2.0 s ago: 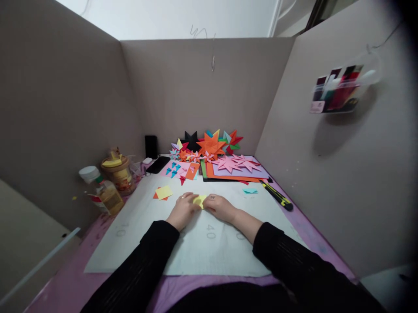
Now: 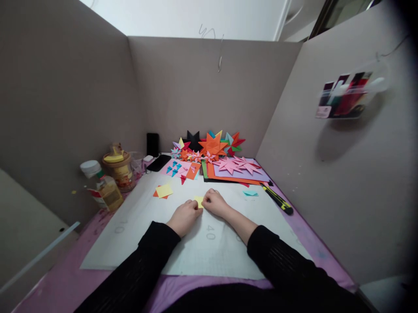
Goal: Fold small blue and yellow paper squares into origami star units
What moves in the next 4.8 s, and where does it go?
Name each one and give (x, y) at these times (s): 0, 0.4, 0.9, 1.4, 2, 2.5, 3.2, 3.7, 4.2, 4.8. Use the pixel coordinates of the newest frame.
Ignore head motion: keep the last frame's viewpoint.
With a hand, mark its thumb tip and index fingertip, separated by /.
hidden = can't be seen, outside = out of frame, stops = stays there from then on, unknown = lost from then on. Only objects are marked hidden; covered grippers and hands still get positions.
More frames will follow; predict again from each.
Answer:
left hand: (200, 213)/(200, 215) (201, 213)/(200, 215) (191, 205)/(199, 204) (196, 206)/(198, 209) (198, 203)/(197, 205) (198, 202)/(196, 205) (197, 203)/(196, 205) (193, 203)/(192, 200) (191, 203)/(193, 198) (195, 199)/(195, 189)
right hand: (204, 202)/(204, 204) (205, 201)/(207, 197) (209, 209)/(201, 211) (206, 212)/(199, 212) (210, 213)/(201, 213) (209, 212)/(199, 210) (208, 213)/(199, 212) (207, 220)/(197, 215) (211, 215)/(204, 213) (206, 207)/(199, 203)

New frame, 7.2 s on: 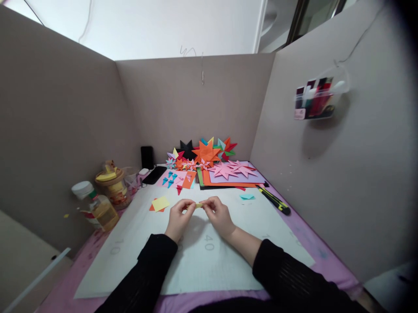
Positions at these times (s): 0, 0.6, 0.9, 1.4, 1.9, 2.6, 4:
small yellow origami paper: (199, 205) (201, 204) (201, 206) (201, 209) (200, 218) (198, 211) (198, 202)
right hand: (206, 206)/(205, 205) (204, 205)/(204, 201) (203, 206)/(202, 209) (201, 209)/(204, 213) (201, 211)/(203, 215) (203, 210)/(202, 207) (204, 210)/(200, 205)

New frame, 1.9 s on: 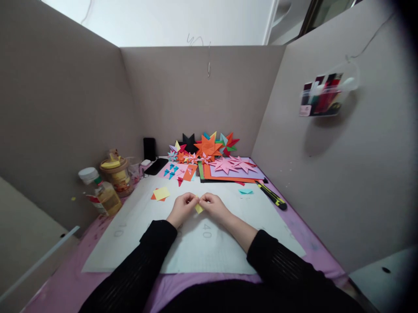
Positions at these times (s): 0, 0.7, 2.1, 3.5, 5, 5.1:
small yellow origami paper: (199, 208) (198, 201) (198, 193) stops
left hand: (198, 199)/(197, 202) (193, 196)/(196, 190) (193, 197)/(194, 196) (198, 198)/(197, 199) (200, 199)/(197, 204) (199, 199)/(197, 204)
right hand: (200, 202)/(202, 205) (202, 200)/(201, 198) (203, 200)/(199, 196) (202, 194)/(207, 197) (203, 194)/(210, 188) (204, 193)/(212, 187)

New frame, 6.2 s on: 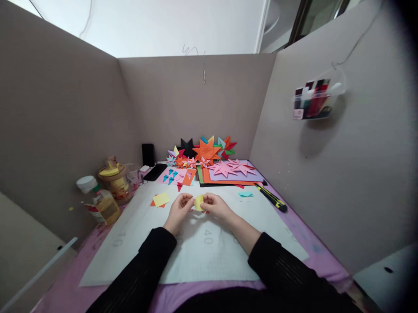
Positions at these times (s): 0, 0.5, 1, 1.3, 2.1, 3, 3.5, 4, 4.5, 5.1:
small yellow origami paper: (199, 203) (197, 213) (199, 198) (197, 202) (195, 197) stops
left hand: (194, 199)/(192, 197) (195, 204)/(193, 200) (192, 202)/(194, 192) (197, 208)/(200, 204) (196, 202)/(197, 203) stops

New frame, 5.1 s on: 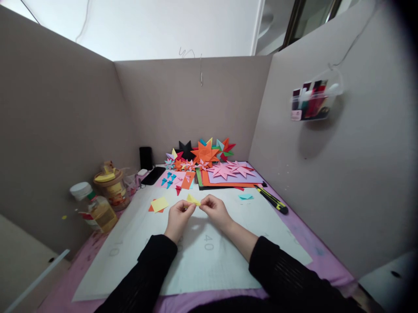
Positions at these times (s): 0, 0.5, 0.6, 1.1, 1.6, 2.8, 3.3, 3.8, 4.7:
small yellow origami paper: (194, 201) (196, 201) (195, 200) (195, 202) (195, 204) (195, 204) (194, 201) (194, 201) (182, 201)
left hand: (195, 205)/(194, 207) (195, 206)/(195, 206) (196, 206)/(195, 207) (197, 207)/(196, 208) (196, 206)/(193, 207) (193, 204)/(186, 204) (199, 207)/(197, 212) (182, 198)/(182, 199) (187, 201)/(183, 198)
right hand: (201, 206)/(203, 206) (202, 205)/(206, 203) (202, 205)/(205, 201) (201, 205)/(202, 210) (201, 209)/(201, 214) (199, 212)/(202, 215) (201, 208)/(202, 213) stops

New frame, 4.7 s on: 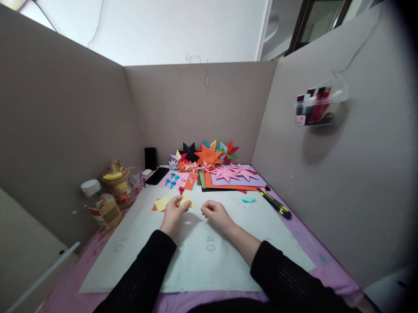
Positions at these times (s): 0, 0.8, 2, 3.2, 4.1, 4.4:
small yellow origami paper: (185, 201) (192, 205) (198, 201) (196, 209) (199, 205) (201, 203)
left hand: (191, 201)/(187, 198) (199, 207)/(191, 201) (192, 204)/(188, 197) (197, 208)/(194, 206) (195, 213)/(199, 206) (197, 208)/(196, 208)

